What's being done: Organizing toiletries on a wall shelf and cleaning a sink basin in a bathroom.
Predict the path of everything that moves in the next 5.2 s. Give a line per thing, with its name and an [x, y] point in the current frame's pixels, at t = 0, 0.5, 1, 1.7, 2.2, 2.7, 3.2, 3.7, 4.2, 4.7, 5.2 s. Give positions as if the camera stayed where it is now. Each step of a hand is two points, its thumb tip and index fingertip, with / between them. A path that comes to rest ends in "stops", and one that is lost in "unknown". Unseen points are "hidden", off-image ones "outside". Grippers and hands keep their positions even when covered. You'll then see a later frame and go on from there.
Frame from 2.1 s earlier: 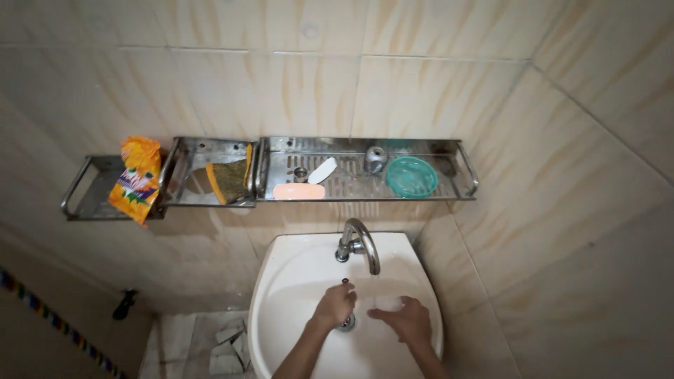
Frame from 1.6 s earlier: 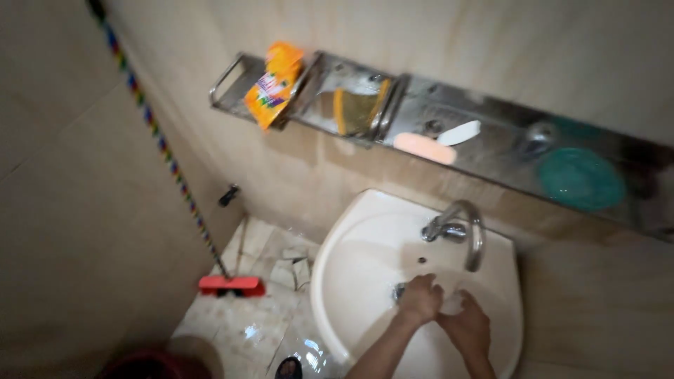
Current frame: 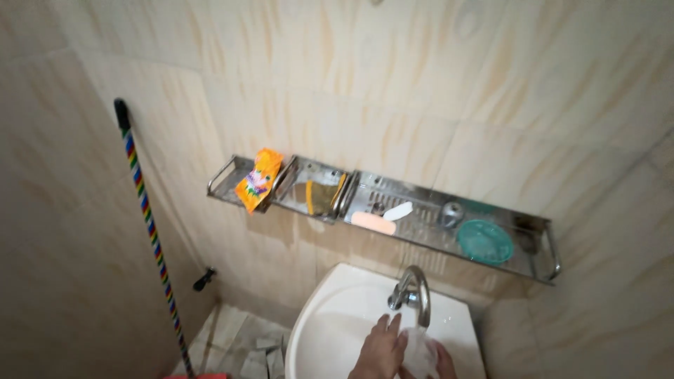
clear plastic container: hidden hidden [376, 360] [401, 366] [417, 362] [415, 363] [413, 364] [451, 367] [422, 369] [418, 374] [426, 362]
left hand: [404, 335]/[397, 316] [401, 336]/[394, 321] [366, 340]/[353, 327] [371, 352]/[369, 332] [382, 345]/[383, 314] [383, 316]/[386, 282] [391, 318]/[394, 288] [382, 323]/[384, 294] [384, 338]/[381, 316] [388, 347]/[384, 324] [383, 345]/[380, 322]

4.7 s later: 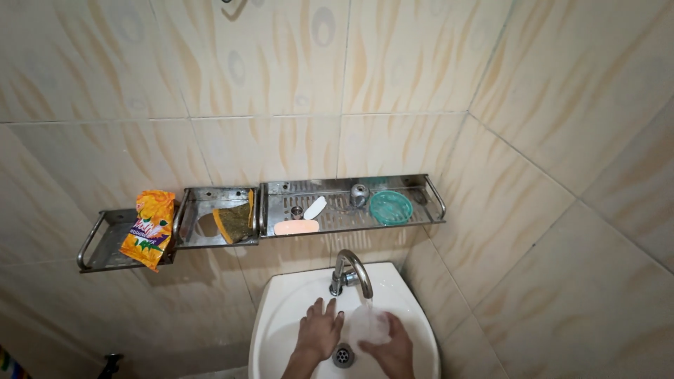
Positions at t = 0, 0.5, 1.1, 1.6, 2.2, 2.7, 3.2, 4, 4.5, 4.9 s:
clear plastic container: [371, 325] [374, 312] [372, 310] [382, 320] [370, 318] [376, 317] [360, 317] [355, 309] [367, 263] [385, 196]
left hand: [341, 316]/[331, 299] [336, 317]/[328, 299] [356, 310]/[345, 281] [365, 321]/[354, 301] [334, 324]/[336, 293] [319, 297]/[315, 260] [323, 301]/[318, 270] [314, 296]/[308, 273] [330, 260]/[323, 257] [355, 219]/[353, 197]
right hand: [359, 342]/[380, 313] [359, 328]/[388, 303] [360, 322]/[387, 301] [399, 306]/[388, 323] [356, 329]/[391, 309] [359, 331]/[391, 312] [358, 327]/[374, 306] [346, 328]/[371, 296] unknown

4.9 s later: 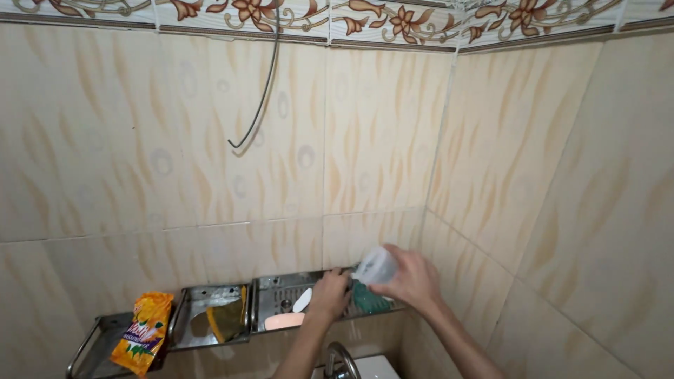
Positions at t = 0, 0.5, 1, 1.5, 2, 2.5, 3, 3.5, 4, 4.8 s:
clear plastic container: [376, 266] [364, 252] [319, 267] [354, 261] [385, 309] [370, 286] stops
orange detergent packet: [143, 333] [143, 333] [143, 333] [143, 333] [143, 333] [143, 333] [143, 333] [143, 333] [143, 333] [174, 319]
chrome tap knob: [347, 278] [347, 282] [287, 291] [318, 289] [337, 292] stops
left hand: [351, 292]/[348, 271] [345, 270]/[343, 269] [287, 268]/[286, 272] [327, 293]/[317, 278] [342, 294]/[332, 272] [309, 312]/[312, 301] [293, 297]/[294, 293] [117, 354]/[116, 352] [135, 340]/[133, 336] [165, 327]/[160, 308]
right hand: [374, 282]/[389, 243] [365, 274]/[368, 232] [326, 287]/[316, 243] [348, 278]/[362, 240] [370, 324]/[401, 293] [357, 293]/[382, 269] [358, 301]/[393, 268] [201, 349]/[205, 336] [174, 362]/[180, 353] [190, 338]/[201, 334]

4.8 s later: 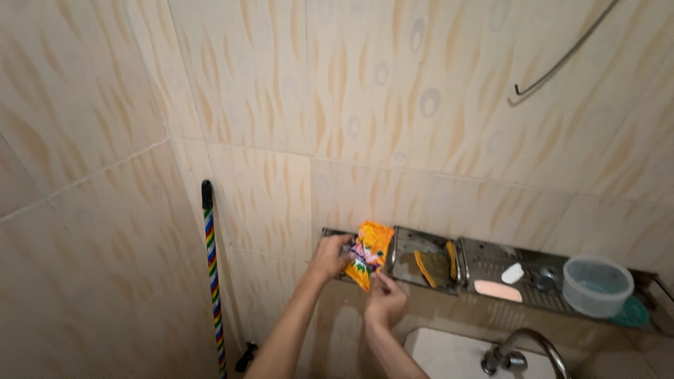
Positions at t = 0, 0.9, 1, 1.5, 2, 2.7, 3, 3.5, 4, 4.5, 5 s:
clear plastic container: [597, 286] [597, 286] [597, 286] [597, 286] [597, 286] [596, 307] [609, 309] [610, 316] [615, 308] [612, 309] [618, 312]
teal round lid: [632, 312] [632, 312] [632, 312] [632, 312] [632, 312] [632, 312] [636, 330] outside [662, 301] [648, 299] [643, 302]
orange detergent packet: [368, 254] [468, 269] [497, 269] [606, 287] [606, 278] [614, 287] [628, 291] [625, 304] hidden hidden hidden
left hand: [352, 256]/[348, 238] [440, 260]/[440, 242] [464, 262]/[467, 249] [575, 270]/[566, 263] [578, 264]/[567, 250] [600, 323]/[577, 256] [609, 326]/[596, 264] [609, 329]/[605, 292] [621, 323]/[585, 242] [616, 330]/[571, 241] [616, 331]/[569, 237]
right hand: [373, 274]/[379, 274] [486, 284]/[492, 261] [521, 287]/[517, 270] [650, 287]/[624, 287] [614, 281]/[619, 271] [638, 291]/[635, 274] [614, 328]/[624, 296] [668, 285]/[673, 278] [621, 300]/[609, 268] [630, 312]/[589, 274] [622, 316]/[596, 276]

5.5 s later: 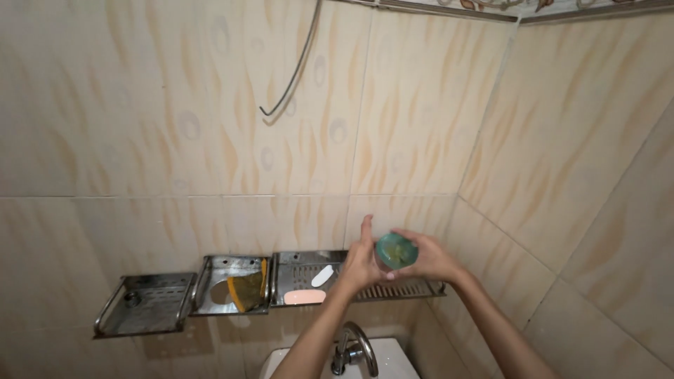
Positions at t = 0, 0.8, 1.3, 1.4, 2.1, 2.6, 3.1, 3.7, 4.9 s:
clear plastic container: [392, 261] [184, 281] [179, 297] [184, 298] [171, 284] stops
teal round lid: [396, 251] [188, 265] [175, 281] [178, 283] [170, 271] stops
chrome tap knob: [353, 274] [353, 274] [353, 274] [353, 274] [360, 272] [370, 271] outside outside outside
left hand: [396, 274]/[364, 214] [174, 310]/[134, 257] [150, 321]/[140, 294] [158, 308]/[149, 284] [355, 276]/[358, 252] [364, 275]/[370, 260] outside [396, 377]/outside outside
right hand: [394, 278]/[393, 231] [185, 296]/[187, 245] [162, 312]/[181, 263] [168, 310]/[189, 262] [357, 278]/[357, 262] [368, 280]/[372, 259] outside outside outside

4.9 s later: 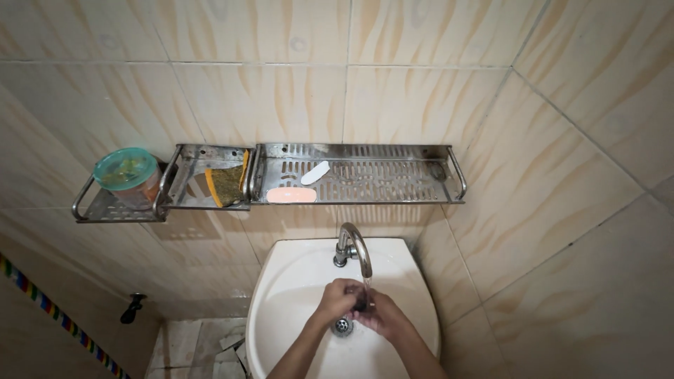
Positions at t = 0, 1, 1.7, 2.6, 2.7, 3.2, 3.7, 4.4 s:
chrome tap knob: [361, 301] [364, 295] [368, 310] [357, 298] [355, 297] [364, 297] [372, 313] [370, 303]
left hand: [359, 293]/[364, 293] [363, 283]/[361, 286] [347, 298]/[352, 301] [356, 284]/[360, 299] [353, 284]/[361, 300] [359, 285]/[366, 299] [370, 296]/[371, 303] [360, 295]/[361, 300]
right hand: [369, 288]/[358, 297] [369, 296]/[360, 287] [354, 314]/[365, 310] [358, 314]/[357, 294] [358, 313]/[358, 295] [352, 310]/[357, 294] [366, 321]/[371, 303] [365, 314]/[372, 293]

